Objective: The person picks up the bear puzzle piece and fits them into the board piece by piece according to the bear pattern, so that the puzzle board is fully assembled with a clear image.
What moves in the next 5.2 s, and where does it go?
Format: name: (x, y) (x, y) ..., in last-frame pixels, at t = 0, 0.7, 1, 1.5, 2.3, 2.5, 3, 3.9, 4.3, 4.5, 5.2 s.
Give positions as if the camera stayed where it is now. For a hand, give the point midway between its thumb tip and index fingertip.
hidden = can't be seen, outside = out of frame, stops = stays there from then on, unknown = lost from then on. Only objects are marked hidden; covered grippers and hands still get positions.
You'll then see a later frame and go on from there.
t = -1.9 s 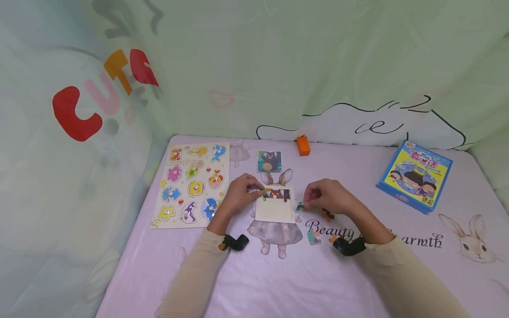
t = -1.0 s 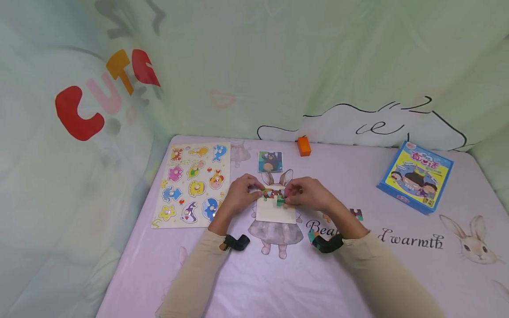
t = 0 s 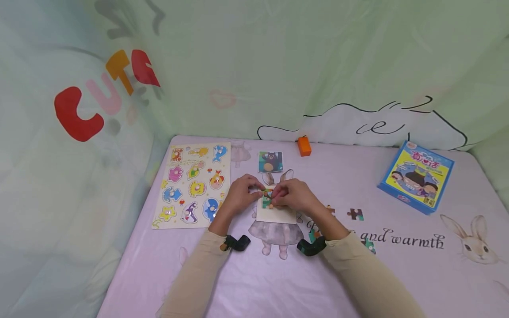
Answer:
right hand: (284, 200) (282, 199) (282, 200) (282, 200) (285, 201) (285, 201) (282, 197) (282, 197) (282, 197) (282, 196) (296, 194)

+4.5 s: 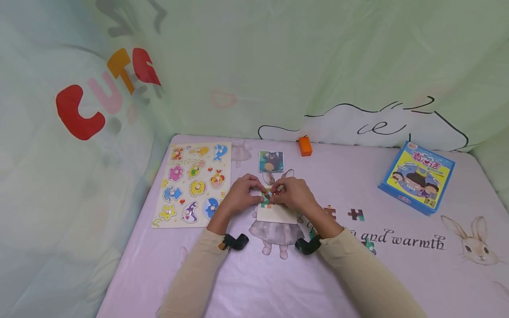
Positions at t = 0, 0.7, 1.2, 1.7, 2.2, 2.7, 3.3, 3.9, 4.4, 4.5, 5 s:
orange-brown jigsaw center piece: (330, 212) (330, 212) (330, 212) (330, 212) (330, 214) (330, 214) (329, 214) (328, 214) (317, 209) (313, 206) (292, 200)
right hand: (283, 196) (297, 194) (318, 196) (334, 207) (337, 210) (340, 208) (338, 209) (338, 208) (327, 202) (324, 200) (306, 192)

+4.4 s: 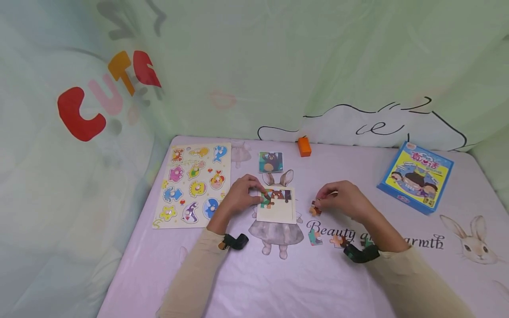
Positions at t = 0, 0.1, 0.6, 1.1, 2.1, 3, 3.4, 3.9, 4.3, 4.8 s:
orange-brown jigsaw center piece: (316, 208) (313, 206) (292, 200) (282, 202) (275, 204) stops
right hand: (326, 202) (323, 200) (306, 193) (295, 194) stops

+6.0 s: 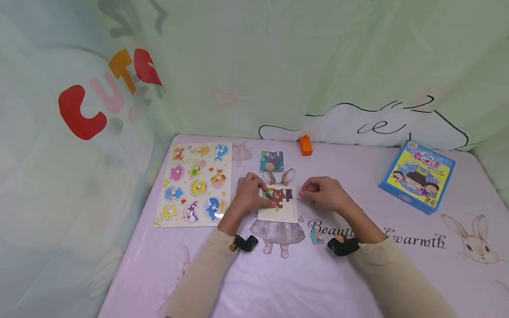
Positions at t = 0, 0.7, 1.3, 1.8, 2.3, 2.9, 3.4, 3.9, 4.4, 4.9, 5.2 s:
dark brown and teal jigsaw edge piece: (357, 214) (357, 214) (356, 213) (356, 214) (356, 213) (336, 206) (316, 204) (297, 202) (288, 202) stops
right hand: (313, 194) (351, 201) (363, 210) (364, 212) (365, 211) (346, 202) (328, 199) (311, 197) (303, 197) stops

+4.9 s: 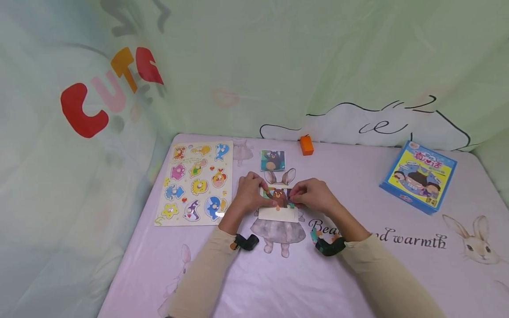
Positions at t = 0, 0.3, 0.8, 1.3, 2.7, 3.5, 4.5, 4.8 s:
right hand: (302, 198) (303, 199) (305, 196) (306, 197) (304, 198) (306, 198) (322, 227) (324, 231)

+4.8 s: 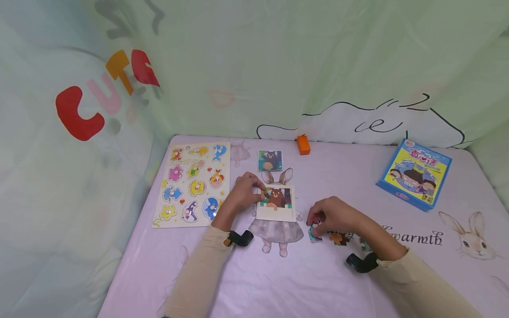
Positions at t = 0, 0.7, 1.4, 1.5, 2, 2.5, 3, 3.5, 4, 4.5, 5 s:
teal jigsaw corner piece: (314, 236) (314, 235) (314, 230) (313, 228) (303, 219) (283, 210) (269, 207) (265, 210) stops
right hand: (321, 230) (321, 229) (323, 223) (323, 223) (314, 216) (295, 205) (282, 202) (278, 205) (278, 205) (283, 202) (283, 203)

